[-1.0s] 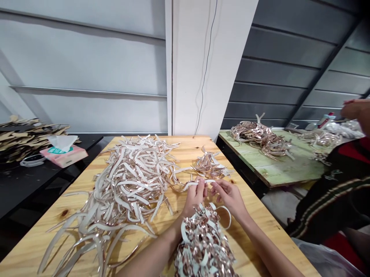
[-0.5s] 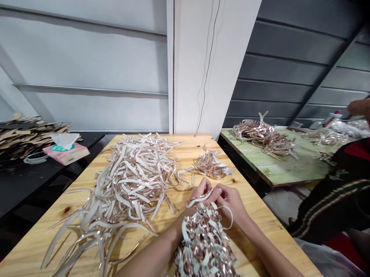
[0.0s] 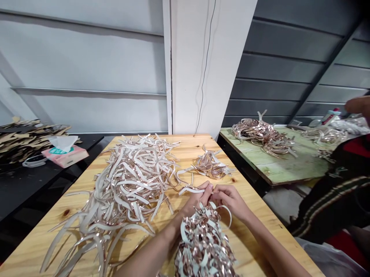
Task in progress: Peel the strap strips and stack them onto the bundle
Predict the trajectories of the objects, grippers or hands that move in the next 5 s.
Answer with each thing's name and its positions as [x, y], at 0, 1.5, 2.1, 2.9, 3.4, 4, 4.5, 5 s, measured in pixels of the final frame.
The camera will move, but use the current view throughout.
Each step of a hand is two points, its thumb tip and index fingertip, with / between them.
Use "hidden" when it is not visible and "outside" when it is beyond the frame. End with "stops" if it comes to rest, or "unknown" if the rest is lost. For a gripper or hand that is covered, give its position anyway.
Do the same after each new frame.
white and rose-gold strap strip: [199, 191] [194, 180] [194, 178] [192, 178] [192, 178] [184, 183] stops
left hand: [216, 186]/[214, 195] [211, 181]/[209, 187] [211, 180]/[208, 189] [209, 180]/[206, 190] [209, 180]/[205, 190] [203, 175]/[203, 183] [203, 175]/[204, 185] unknown
right hand: [214, 195]/[214, 203] [212, 185]/[212, 192] [212, 186]/[213, 194] [209, 190]/[211, 197] [208, 190]/[210, 198] [211, 186]/[212, 190] [210, 189]/[217, 204] [208, 192]/[203, 195]

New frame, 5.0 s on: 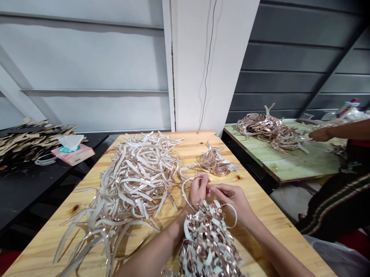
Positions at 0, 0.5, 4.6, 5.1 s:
white and rose-gold strap strip: [188, 179] [190, 179] [196, 182] [204, 165]
right hand: [211, 189]/[207, 192] [213, 188]/[222, 202] [217, 185]/[214, 182] [230, 169]/[232, 169]

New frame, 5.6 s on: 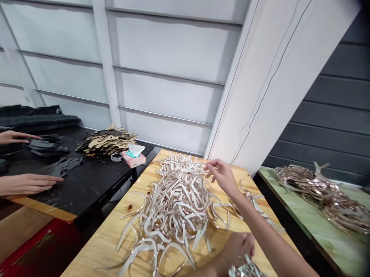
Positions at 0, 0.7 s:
left hand: [255, 237]/[254, 257] [252, 228]/[254, 251]
right hand: [209, 165]/[209, 168] [251, 209]/[254, 215]

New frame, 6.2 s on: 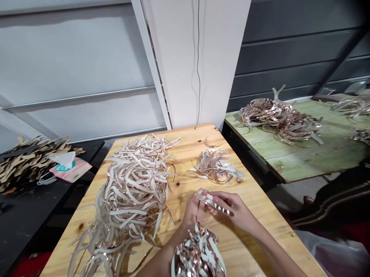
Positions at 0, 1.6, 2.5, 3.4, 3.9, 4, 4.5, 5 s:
white and rose-gold strap strip: [208, 200] [195, 193] [196, 192] [209, 201] [206, 198] [207, 196] [209, 196] [210, 202]
right hand: [214, 199]/[205, 197] [211, 198]/[200, 191] [213, 199]/[214, 206] [217, 202]/[217, 206] [209, 193]/[215, 202] [208, 196]/[213, 205] [215, 191]/[215, 203] [220, 193]/[222, 205]

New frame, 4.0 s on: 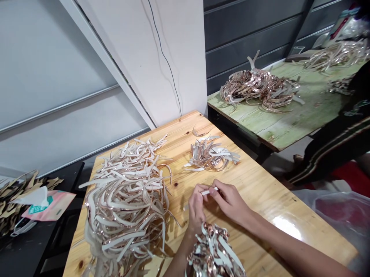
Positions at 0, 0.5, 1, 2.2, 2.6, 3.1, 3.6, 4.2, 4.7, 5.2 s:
white and rose-gold strap strip: [207, 192] [209, 192] [212, 198] [203, 190] [207, 193] [215, 191] [209, 195] [217, 188] [203, 193] [209, 185]
right hand: [208, 191]/[216, 199] [214, 184]/[217, 197] [219, 186]/[225, 198] [209, 187]/[216, 196] [211, 185]/[213, 197] [229, 169]/[237, 180] [225, 178]/[232, 191] [250, 164]/[243, 173] [208, 196]/[207, 189] [213, 191]/[219, 202]

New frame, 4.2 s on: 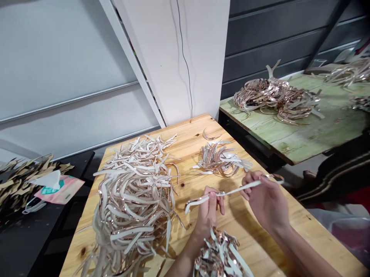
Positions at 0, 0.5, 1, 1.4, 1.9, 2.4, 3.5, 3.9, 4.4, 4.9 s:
white and rose-gold strap strip: [228, 192] [213, 196] [220, 189] [226, 203] [227, 208] [234, 206] [223, 198] [217, 176] [213, 197] [219, 201]
left hand: [211, 191]/[218, 200] [215, 195]/[220, 206] [213, 199]/[211, 202] [220, 203]/[226, 202] [225, 214]/[231, 211] [230, 204]/[236, 213] [219, 196]/[222, 196] [213, 187]/[218, 185] [211, 185]/[209, 191] [213, 188]/[212, 195]
right hand: [267, 172]/[258, 180] [218, 200]/[216, 192] [225, 195]/[229, 208] [225, 205]/[235, 214] [225, 215]/[227, 218] [244, 213]/[238, 212] [231, 205]/[219, 195] [232, 181]/[226, 183] [219, 197]/[209, 189] [220, 193]/[218, 198]

